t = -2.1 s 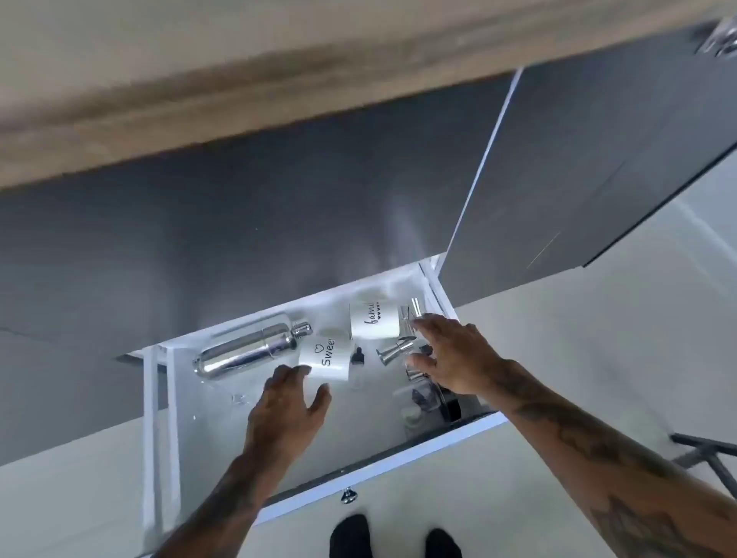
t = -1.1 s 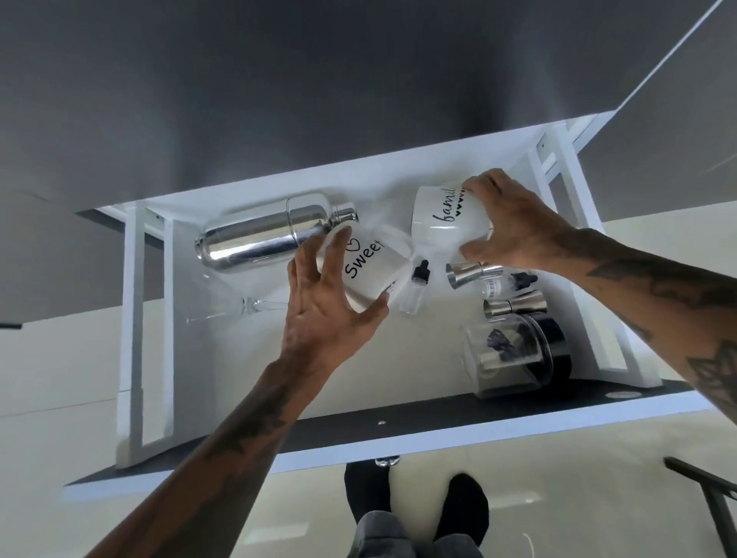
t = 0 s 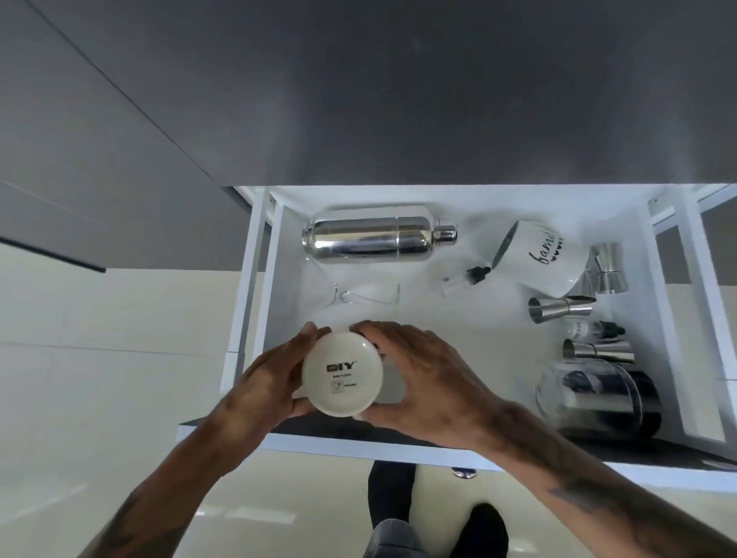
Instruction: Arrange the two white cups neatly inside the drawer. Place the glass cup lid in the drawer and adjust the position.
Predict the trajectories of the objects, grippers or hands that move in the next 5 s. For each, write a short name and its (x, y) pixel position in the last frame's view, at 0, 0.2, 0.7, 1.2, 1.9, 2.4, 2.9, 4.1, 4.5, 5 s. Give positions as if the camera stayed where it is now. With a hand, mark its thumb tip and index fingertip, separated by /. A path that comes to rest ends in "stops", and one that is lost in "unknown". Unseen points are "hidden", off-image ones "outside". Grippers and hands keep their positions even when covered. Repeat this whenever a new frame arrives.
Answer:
white mug with 'Sweet' lettering: (342, 373) (304, 370) (301, 363) (310, 365) (310, 365) (302, 356) (315, 370) (297, 385) stops
white mug with 'family' lettering: (541, 257) (541, 257) (541, 257) (531, 254) (477, 342) (437, 360) (396, 377) (357, 381) stops
clear stemmed glass: (349, 296) (349, 296) (349, 296) (349, 296) (349, 296) (349, 296) (349, 296) (371, 291) (361, 287) (378, 261)
left hand: (318, 330)/(343, 336) (278, 341)/(299, 345) (280, 342)/(287, 360) (527, 308)/(541, 323) (444, 305)/(493, 320) (328, 375)/(320, 359) (339, 389)/(301, 337) (381, 295)/(371, 299) (346, 272)/(351, 289) (340, 258)/(350, 248)
right hand: (356, 418)/(352, 329) (317, 406)/(315, 336) (338, 390)/(322, 324) (538, 302)/(543, 229) (475, 402)/(458, 305) (444, 416)/(448, 327) (391, 425)/(389, 344) (388, 293)/(377, 286) (386, 277)/(372, 269) (421, 249)/(404, 226)

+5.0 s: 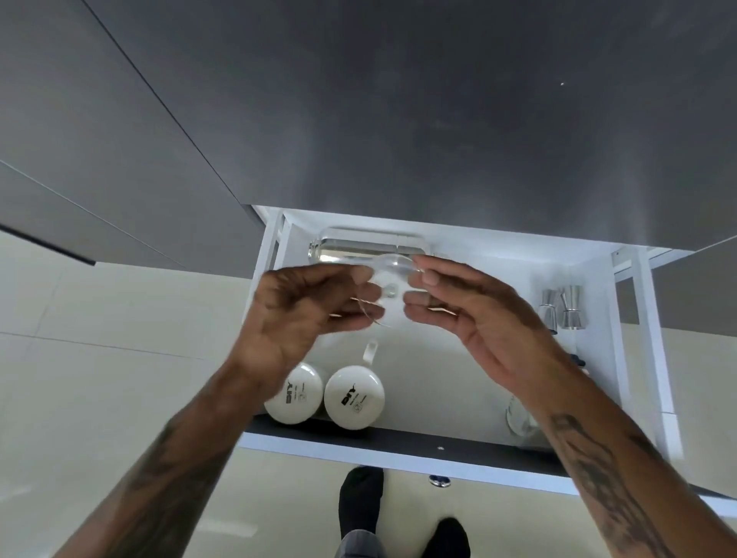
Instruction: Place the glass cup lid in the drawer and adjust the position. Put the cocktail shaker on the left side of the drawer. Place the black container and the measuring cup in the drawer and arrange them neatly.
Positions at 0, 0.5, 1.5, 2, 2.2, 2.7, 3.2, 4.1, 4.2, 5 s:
clear stemmed glass: (390, 291) (432, 396) (428, 402) stops
steel cocktail shaker: (366, 250) (366, 250) (371, 257) (365, 246) (304, 248) (285, 250) (270, 258) stops
clear jar with black lid: (524, 419) (524, 419) (524, 419) (524, 419) (524, 419) (524, 419) (598, 411) (522, 411) (531, 409) (590, 410)
left hand: (361, 288)/(367, 278) (409, 384)/(415, 387) (369, 290)/(381, 231) (359, 285)/(337, 241) (337, 292)/(280, 254) (324, 311)/(282, 294) (616, 404)/(554, 380) (495, 432)/(473, 387) (525, 440)/(519, 417) (514, 342)/(512, 321)
right hand: (428, 284)/(414, 263) (468, 396)/(454, 376) (438, 265)/(442, 249) (379, 255)/(404, 213) (304, 274)/(327, 222) (325, 290)/(341, 235) (602, 429)/(590, 423) (520, 417)/(524, 403) (518, 415)/(520, 404) (571, 398)/(573, 361)

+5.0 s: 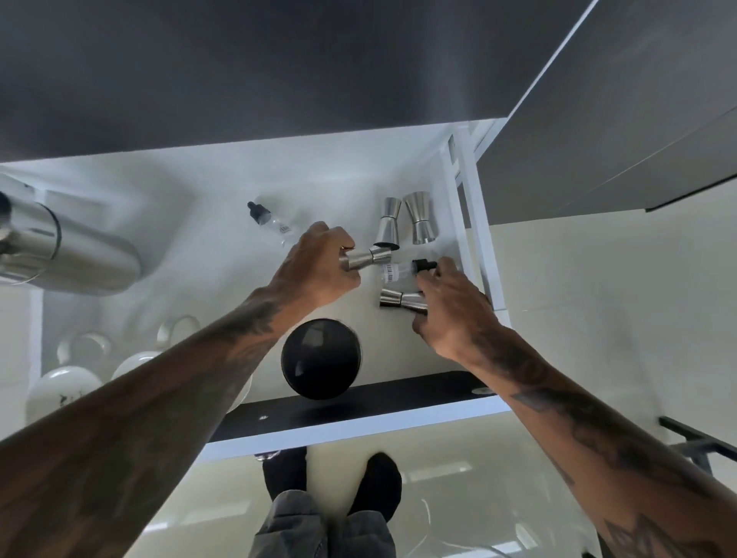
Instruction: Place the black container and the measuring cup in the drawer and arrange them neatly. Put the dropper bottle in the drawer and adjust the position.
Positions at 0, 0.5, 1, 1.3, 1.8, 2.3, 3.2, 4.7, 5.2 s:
steel jigger: (364, 259) (376, 309) (389, 366) stops
steel jigger: (405, 300) (420, 334) (421, 358) stops
steel jigger: (388, 222) (388, 222) (388, 222) (365, 213) (324, 199) (383, 319) (384, 340) stops
steel jigger: (420, 217) (420, 217) (420, 217) (417, 209) (403, 203) (417, 315) (415, 333) stops
clear dropper bottle with black cap: (269, 221) (269, 221) (269, 221) (269, 221) (269, 221) (269, 221) (269, 221) (199, 216) (381, 300)
clear dropper bottle with black cap: (409, 269) (409, 269) (409, 269) (409, 269) (409, 269) (409, 269) (409, 269) (404, 304) (402, 305)
left hand: (352, 273)/(350, 250) (382, 364)/(396, 343) (389, 365)/(395, 349) (347, 211)/(328, 190) (316, 217)/(321, 185) (384, 339)/(395, 308) (376, 299)/(375, 289) (199, 225)/(192, 209) (380, 315)/(383, 295)
right hand: (416, 319)/(417, 278) (415, 356)/(403, 320) (440, 372)/(403, 334) (418, 226)/(428, 202) (400, 226)/(407, 175) (422, 328)/(396, 303) (440, 315)/(410, 285) (385, 307)/(393, 271) (401, 288)/(399, 276)

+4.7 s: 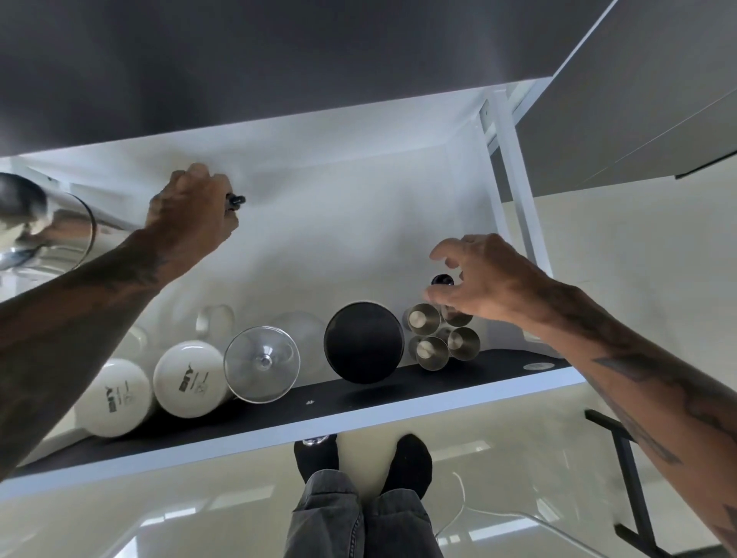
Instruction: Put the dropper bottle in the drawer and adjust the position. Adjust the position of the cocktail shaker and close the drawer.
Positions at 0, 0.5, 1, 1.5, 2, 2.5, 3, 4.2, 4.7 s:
steel cocktail shaker: (52, 227) (52, 227) (52, 227) (52, 227) (78, 220) (107, 212) (192, 267) (157, 267) (157, 267)
clear dropper bottle with black cap: (226, 204) (420, 280) (416, 297) stops
white drawer with dark front: (288, 282) (288, 282) (288, 282) (288, 282) (288, 282) (288, 282) (288, 282) (284, 296) (270, 230)
left hand: (227, 212)/(219, 196) (420, 295)/(422, 274) (414, 312)/(424, 283) (407, 279)/(410, 254) (33, 334)/(29, 350) (43, 217)/(85, 214) (140, 250)/(151, 237) (196, 384)/(192, 337) (181, 303)/(174, 259)
right hand: (425, 286)/(430, 249) (442, 266)/(437, 254) (450, 263)/(440, 266) (442, 257)/(446, 263) outside (34, 189)/(30, 157) (251, 262)/(253, 233) (373, 351)/(392, 306) (358, 266)/(379, 233)

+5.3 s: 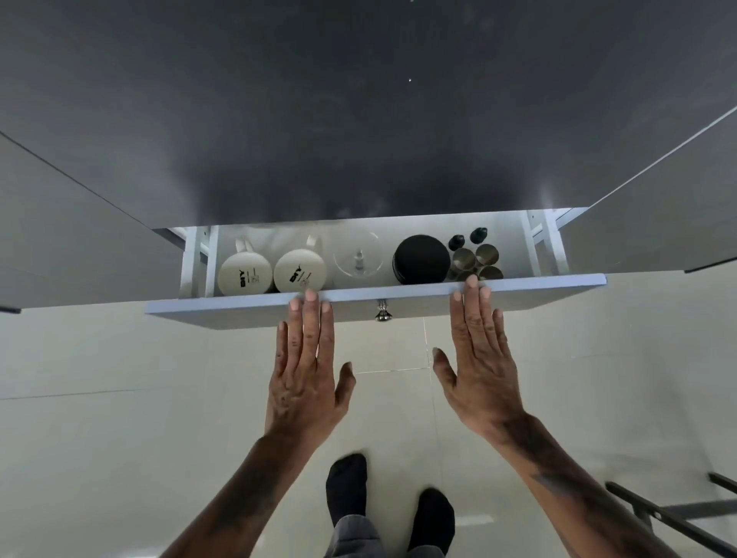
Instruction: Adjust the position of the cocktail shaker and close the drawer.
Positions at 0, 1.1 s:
left hand: (345, 363)/(320, 307) (322, 284)/(289, 233)
right hand: (442, 350)/(461, 297) (440, 245)/(460, 209)

